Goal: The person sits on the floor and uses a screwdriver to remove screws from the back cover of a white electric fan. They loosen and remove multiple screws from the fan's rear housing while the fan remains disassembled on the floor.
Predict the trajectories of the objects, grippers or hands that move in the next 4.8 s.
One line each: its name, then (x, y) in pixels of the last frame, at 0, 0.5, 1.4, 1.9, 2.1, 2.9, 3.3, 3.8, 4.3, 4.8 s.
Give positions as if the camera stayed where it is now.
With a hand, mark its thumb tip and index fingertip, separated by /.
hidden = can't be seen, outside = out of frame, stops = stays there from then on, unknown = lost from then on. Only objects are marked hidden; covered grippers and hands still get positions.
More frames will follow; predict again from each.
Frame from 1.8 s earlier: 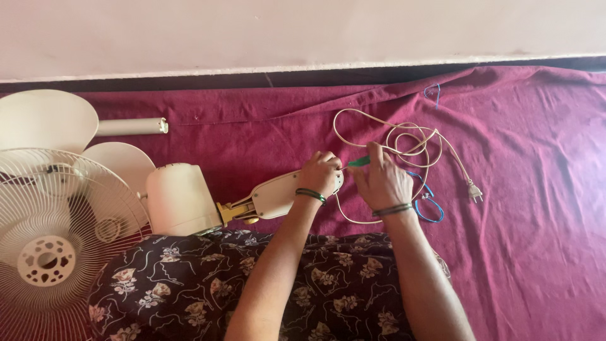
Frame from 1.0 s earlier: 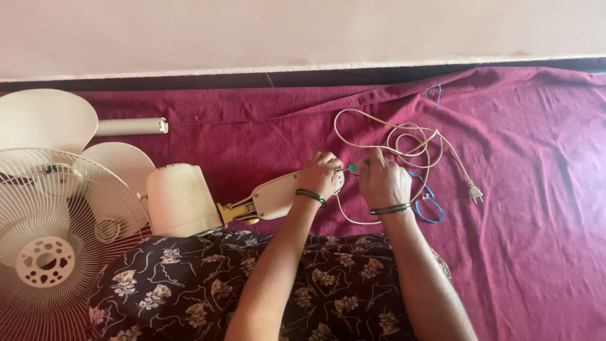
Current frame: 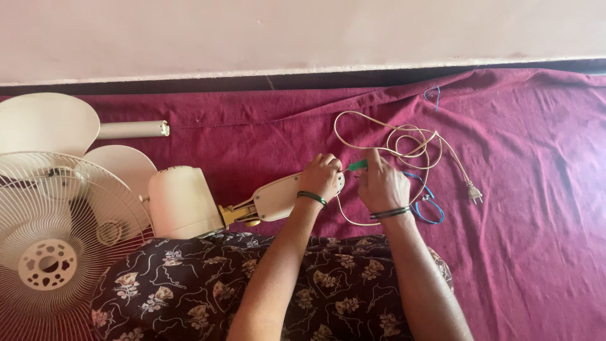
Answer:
right hand: (360, 169)/(367, 153) (353, 164)/(369, 156) (361, 173)/(370, 173) (363, 173)/(367, 161) (362, 170)/(370, 167) (355, 169)/(360, 168) stops

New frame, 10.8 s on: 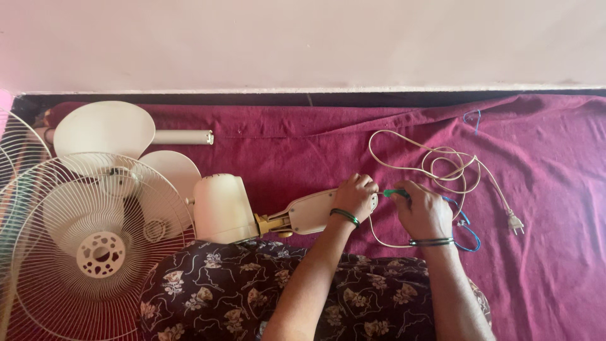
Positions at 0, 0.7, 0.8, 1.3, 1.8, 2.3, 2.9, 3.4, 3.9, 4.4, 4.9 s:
right hand: (393, 195)/(398, 186) (395, 185)/(406, 190) (392, 191)/(404, 187) (393, 193)/(405, 190) (391, 194)/(403, 191) (392, 193)/(400, 184) (395, 187)/(406, 189) (393, 195)/(405, 190) (396, 187)/(409, 192) (388, 193)/(405, 188) (388, 184)/(406, 187)

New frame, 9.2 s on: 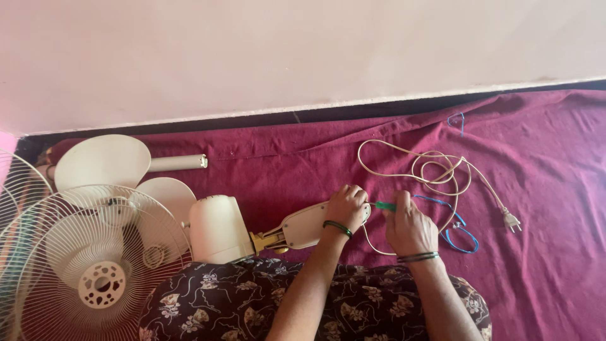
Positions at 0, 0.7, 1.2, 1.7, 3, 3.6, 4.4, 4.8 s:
right hand: (385, 209)/(399, 200) (387, 206)/(398, 204) (383, 211)/(398, 201) (382, 203)/(400, 203) (387, 209)/(391, 210) (388, 209)/(395, 208) (384, 212)/(383, 206) (388, 190)/(400, 193)

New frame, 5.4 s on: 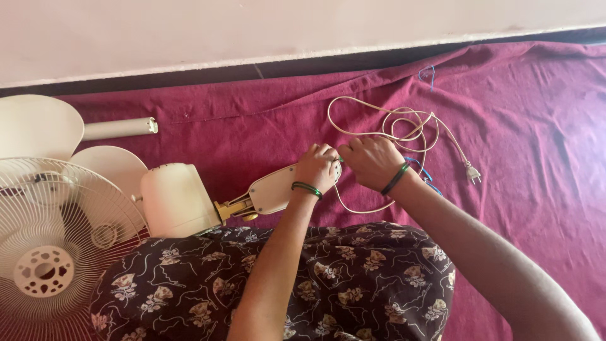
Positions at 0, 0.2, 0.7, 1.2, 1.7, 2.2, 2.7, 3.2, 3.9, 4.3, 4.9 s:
green-handled screwdriver: (344, 158) (343, 157) (351, 160) (353, 162) (382, 124) (392, 117) stops
left hand: (334, 161)/(334, 158) (335, 161)/(333, 156) (335, 161)/(334, 156) (335, 163)/(335, 150) (345, 158)/(346, 154) (357, 159)/(356, 159) (326, 165)/(330, 164) (335, 168)/(336, 166) (337, 164)/(335, 165) (337, 163)/(333, 165) (340, 166)/(337, 167)
right hand: (357, 161)/(350, 153) (346, 158)/(350, 152) (351, 159)/(372, 161) (353, 160)/(368, 168) (396, 131)/(386, 140) (405, 131)/(397, 125) (406, 129)/(399, 121) stops

